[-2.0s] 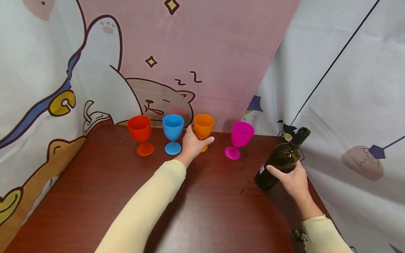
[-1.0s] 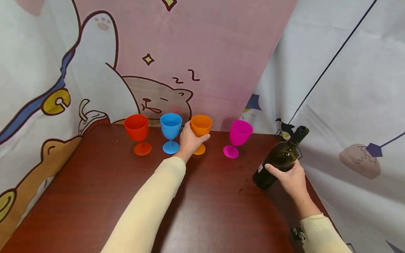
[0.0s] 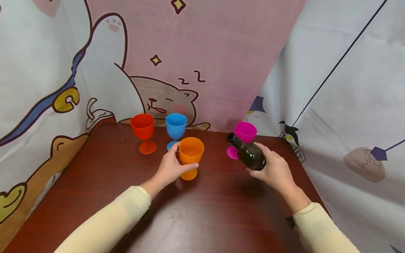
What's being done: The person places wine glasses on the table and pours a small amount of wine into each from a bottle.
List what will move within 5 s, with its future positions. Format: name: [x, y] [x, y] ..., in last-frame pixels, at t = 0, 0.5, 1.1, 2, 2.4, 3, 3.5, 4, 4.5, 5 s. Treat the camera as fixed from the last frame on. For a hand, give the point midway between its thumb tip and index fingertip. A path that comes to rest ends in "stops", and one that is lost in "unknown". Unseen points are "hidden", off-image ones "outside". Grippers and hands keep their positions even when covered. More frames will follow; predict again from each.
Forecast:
dark green wine bottle: [251, 155] [247, 155] [248, 154] [250, 150] [250, 149] [251, 149] [251, 148] [251, 149] [247, 153] [234, 156]
right hand: [257, 158] [250, 154] [249, 152] [250, 148] [250, 147] [251, 147] [250, 146] [251, 147] [247, 152] [234, 157]

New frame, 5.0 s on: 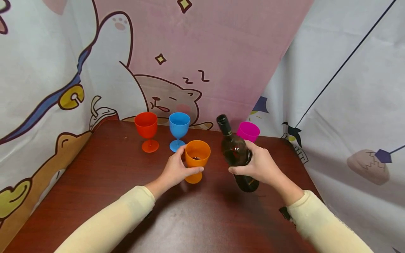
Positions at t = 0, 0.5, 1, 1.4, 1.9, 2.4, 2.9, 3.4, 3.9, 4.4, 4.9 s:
orange plastic wine glass: [196, 160] [197, 160] [197, 160] [202, 157] [210, 146] [209, 138] [209, 134] [206, 132] stops
dark green wine bottle: [238, 156] [273, 157] [283, 164] [283, 165] stops
left hand: [202, 157] [202, 157] [202, 157] [207, 154] [215, 142] [214, 134] [213, 131] [210, 135] [231, 155] [249, 134] [254, 129]
right hand: [238, 157] [271, 159] [282, 164] [282, 167] [283, 169] stops

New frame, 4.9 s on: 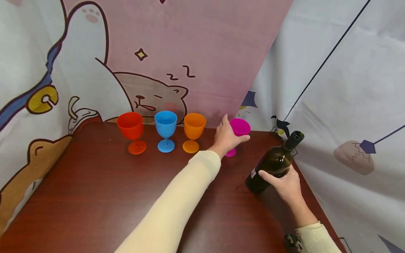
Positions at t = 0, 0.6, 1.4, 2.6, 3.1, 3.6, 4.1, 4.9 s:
magenta plastic wine glass: [237, 135] [238, 138] [203, 161] [180, 165] stops
dark green wine bottle: [273, 164] [273, 164] [273, 164] [239, 148] stops
left hand: [242, 125] [244, 126] [210, 151] [186, 157] stops
right hand: [272, 166] [272, 165] [272, 166] [240, 149] [236, 148] [236, 147] [237, 145] [240, 144]

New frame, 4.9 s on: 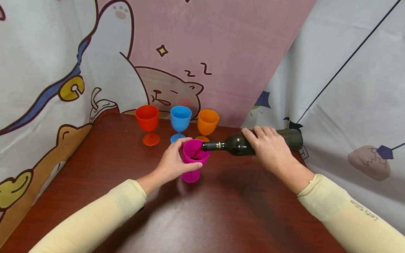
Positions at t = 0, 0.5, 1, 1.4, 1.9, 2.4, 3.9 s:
magenta plastic wine glass: [195, 159] [194, 159] [195, 159] [196, 158] [195, 159] [198, 159] [233, 131]
dark green wine bottle: [252, 143] [237, 152] [238, 152] [272, 154] [286, 161] [288, 164] [288, 164]
left hand: [201, 152] [200, 151] [200, 151] [201, 152] [200, 151] [204, 154] [239, 134]
right hand: [254, 141] [242, 153] [238, 156] [271, 157] [284, 162] [286, 165] [286, 166]

